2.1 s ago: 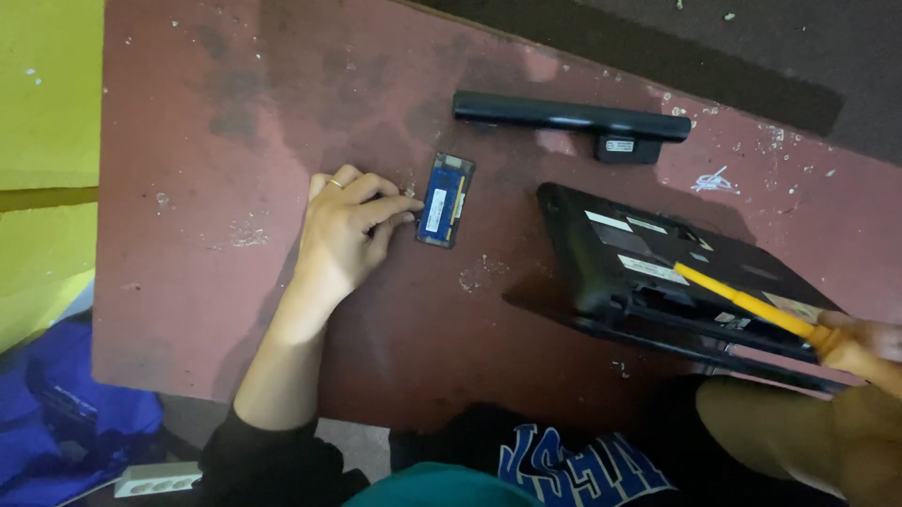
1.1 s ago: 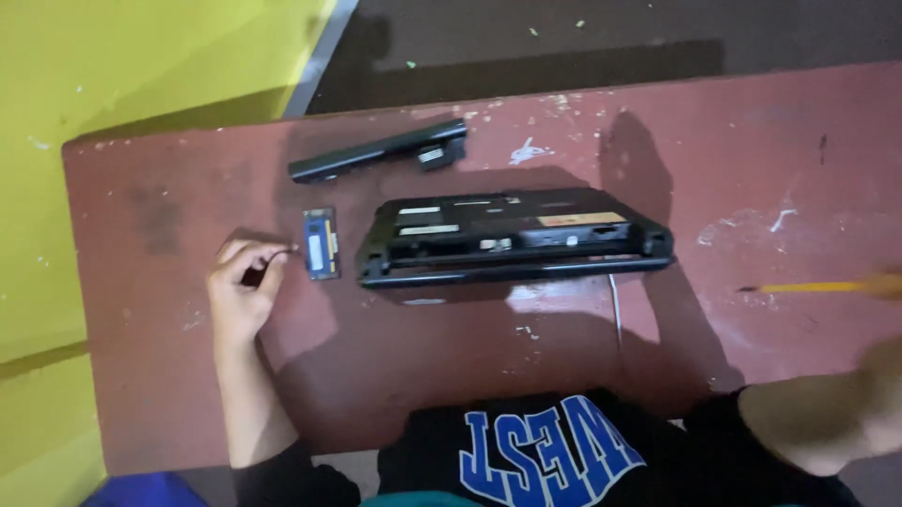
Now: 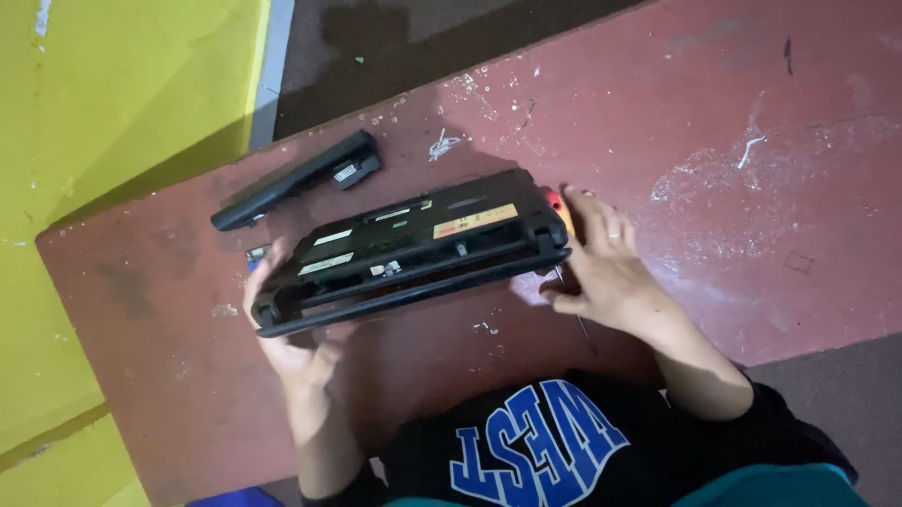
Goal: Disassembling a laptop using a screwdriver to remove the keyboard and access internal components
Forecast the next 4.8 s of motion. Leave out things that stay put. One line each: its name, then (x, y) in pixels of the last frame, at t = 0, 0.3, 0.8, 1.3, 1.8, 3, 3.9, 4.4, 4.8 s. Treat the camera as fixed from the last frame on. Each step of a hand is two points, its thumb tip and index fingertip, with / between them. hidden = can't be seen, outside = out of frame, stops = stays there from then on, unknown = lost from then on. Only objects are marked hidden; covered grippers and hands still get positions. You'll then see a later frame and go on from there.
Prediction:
black HP laptop: (411, 253) (407, 255) (404, 262) (405, 335) (410, 297) (381, 274) (363, 309) stops
left hand: (338, 346)/(263, 265) (345, 343)/(283, 287) (304, 346)/(284, 277) (261, 311)/(283, 307) (339, 281)/(322, 272) (369, 271)/(301, 258) (343, 267)/(336, 254) (329, 263)/(323, 255) (327, 275)/(327, 266)
right hand: (547, 293)/(549, 213) (544, 266)/(537, 218) (575, 247)/(565, 193) (561, 271)/(550, 277) (529, 250)/(526, 237) (458, 136)/(486, 102) (472, 242)/(478, 201) (468, 253)/(479, 201) (478, 256)/(502, 218)

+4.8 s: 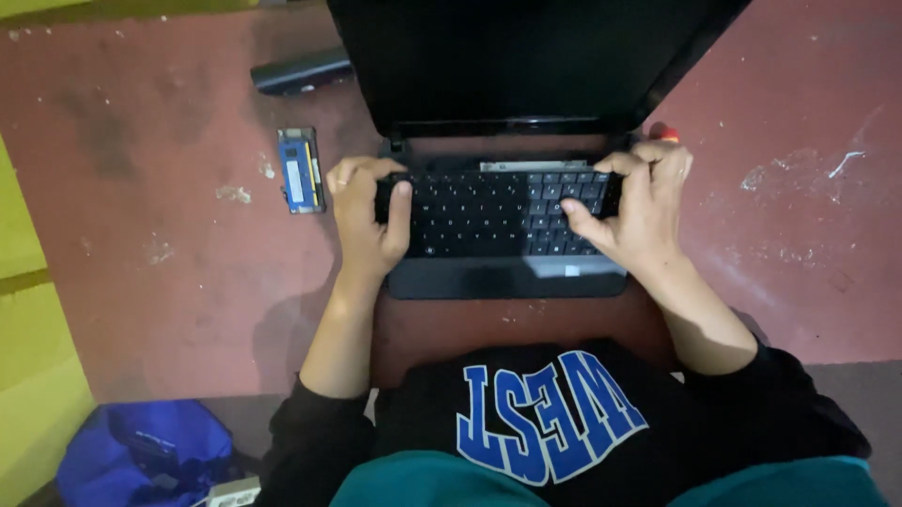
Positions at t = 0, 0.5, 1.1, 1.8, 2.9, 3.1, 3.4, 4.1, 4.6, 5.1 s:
laptop keyboard with black keys and silver back: (502, 214) (522, 189) (518, 173) (520, 173) (729, 289) (756, 221) (772, 160) (712, 169) (718, 153) (718, 153)
yellow screwdriver with red cap: (668, 139) (668, 139) (668, 139) (668, 139) (668, 139) (668, 139) (668, 139) (668, 139) (659, 188) (731, 193)
left hand: (405, 182)/(404, 172) (390, 160)/(379, 151) (396, 132)/(389, 123) (398, 131)/(391, 122) (524, 258)/(525, 246) (572, 282)/(576, 270) (524, 283)/(539, 270) (420, 220)/(395, 175) (399, 209)/(397, 182) (403, 196)/(399, 164)
right hand: (567, 204)/(607, 168) (604, 250)/(611, 240) (567, 266)/(593, 245) (571, 263)/(592, 244) (556, 357)/(582, 292) (634, 349)/(690, 211) (686, 217)/(815, 152) (676, 200)/(707, 172) (648, 203)/(678, 175) (741, 192)/(783, 142)

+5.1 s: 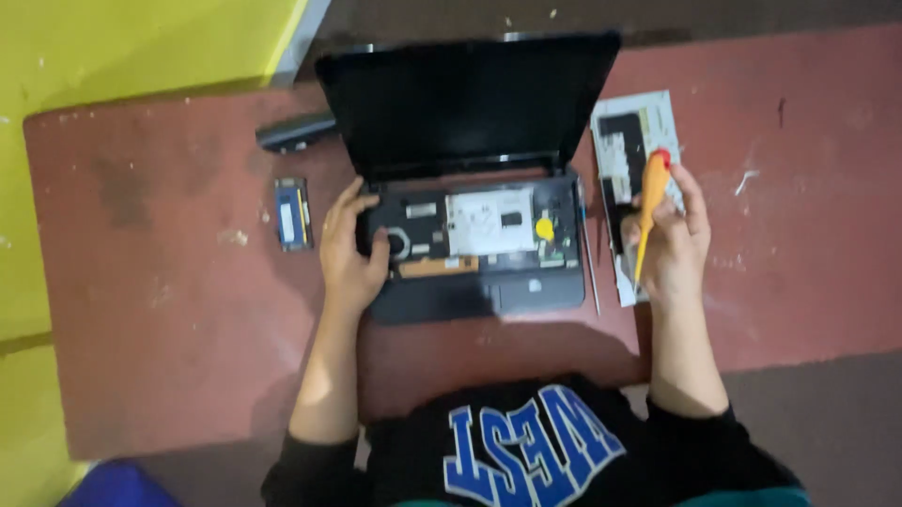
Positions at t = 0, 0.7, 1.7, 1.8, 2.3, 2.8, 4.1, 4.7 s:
yellow screwdriver with red cap: (650, 208) (594, 210) (558, 204) (565, 198) (560, 210) (576, 195) (574, 195) (564, 202)
left hand: (380, 231)/(375, 202) (539, 257)/(542, 197) (544, 252)/(537, 194) (544, 253)/(537, 193) (538, 249)/(535, 197) (562, 207)/(586, 192) (572, 208)/(580, 197) (576, 217)/(552, 198)
right hand: (656, 206)/(678, 165) (579, 215)/(636, 205) (549, 214)/(571, 195) (554, 211)/(578, 196) (561, 235)/(571, 234) (590, 222)/(584, 192) (602, 210)/(586, 186) (569, 214)/(588, 179)

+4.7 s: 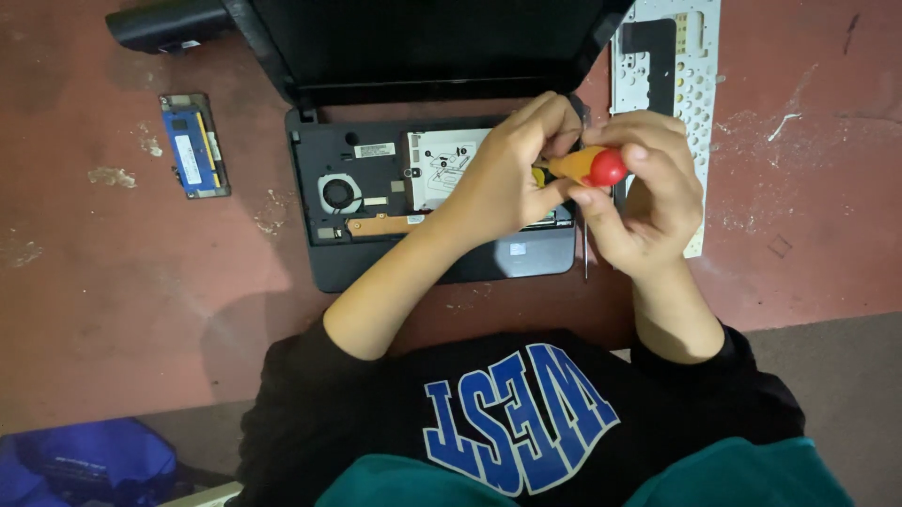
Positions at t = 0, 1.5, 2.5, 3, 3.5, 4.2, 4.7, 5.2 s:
yellow screwdriver with red cap: (575, 166) (591, 156) (580, 136) (552, 131) (494, 117) (472, 199) stops
left hand: (585, 181)/(557, 153) (583, 178)/(583, 106) (578, 163)/(580, 146) (560, 161)/(568, 119) (514, 147)/(520, 120) (494, 205)/(487, 193) (498, 203)/(495, 189) (500, 208)/(498, 193)
right hand: (581, 186)/(621, 146) (615, 176)/(632, 137) (651, 161)/(687, 98) (538, 169)/(544, 142) (628, 150)/(620, 138) (640, 192)/(646, 177) (640, 181)/(644, 169) (643, 189)/(653, 165)

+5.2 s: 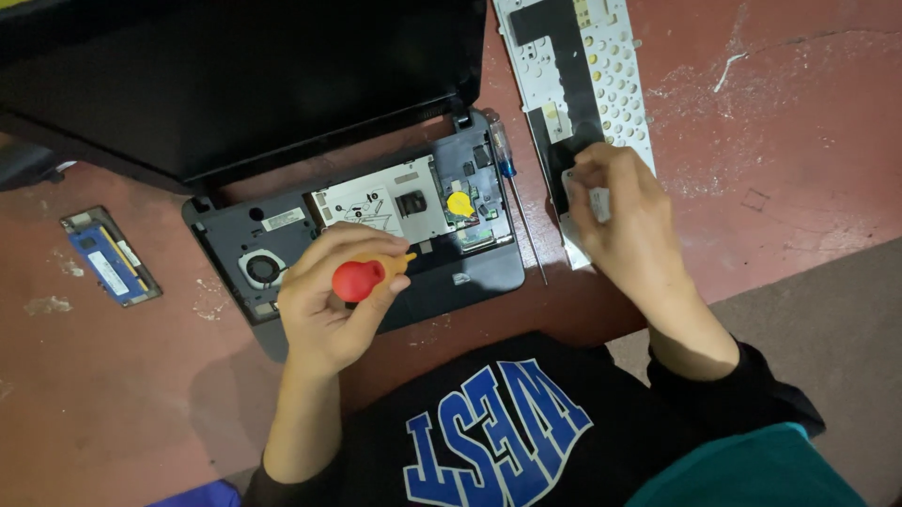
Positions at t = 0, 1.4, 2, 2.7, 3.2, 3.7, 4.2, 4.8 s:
yellow screwdriver with red cap: (383, 270) (538, 229) (521, 238) (530, 259) (492, 247) (511, 234) (510, 223) (506, 230)
left hand: (408, 271)/(402, 254) (497, 270)/(469, 178) (497, 273)/(465, 182) (498, 277)/(469, 184) (487, 267)/(467, 197) (503, 237)/(530, 220) (526, 239)/(504, 202) (535, 246)/(511, 202)
right hand: (583, 187)/(583, 163) (543, 248)/(562, 248) (509, 251)/(527, 257) (535, 279)/(539, 300) (536, 281)/(504, 281) (538, 271)/(520, 255) (530, 245)/(537, 211) (542, 252)/(538, 226)

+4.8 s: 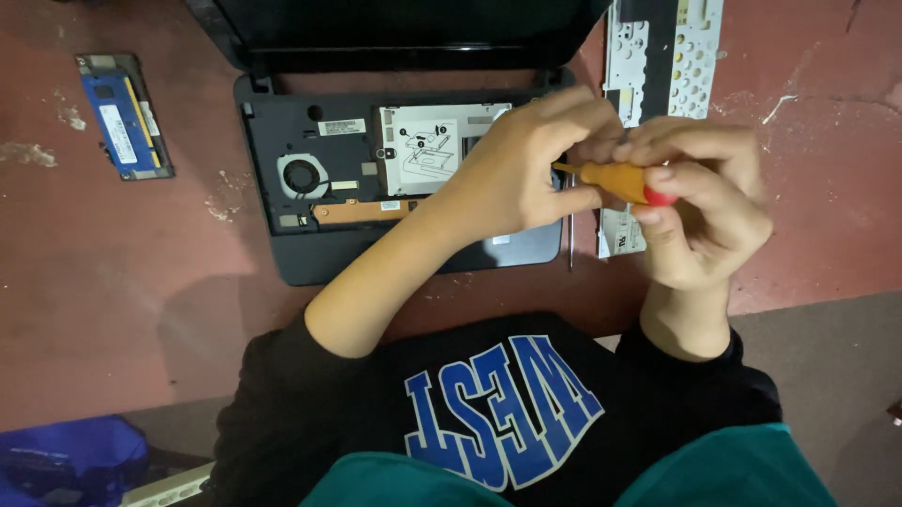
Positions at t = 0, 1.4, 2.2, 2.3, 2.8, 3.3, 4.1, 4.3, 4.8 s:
yellow screwdriver with red cap: (606, 176) (613, 176) (615, 175) (618, 172) (617, 175) (617, 174) (620, 165) (620, 158) (599, 127)
left hand: (622, 202)/(614, 152) (611, 198)/(625, 151) (611, 198)/(601, 156) (616, 196)/(608, 139) (612, 199)/(623, 150) (616, 198)/(611, 157) (607, 185)/(604, 170) (608, 180)/(617, 156) (586, 150)/(596, 119)
right hand: (648, 201)/(655, 172) (660, 201)/(645, 188) (643, 214)/(658, 170) (658, 197)/(673, 156) (655, 205)/(675, 159) (652, 199)/(659, 166) (693, 202)/(704, 140) (734, 187)/(751, 121) (557, 164)/(570, 167)

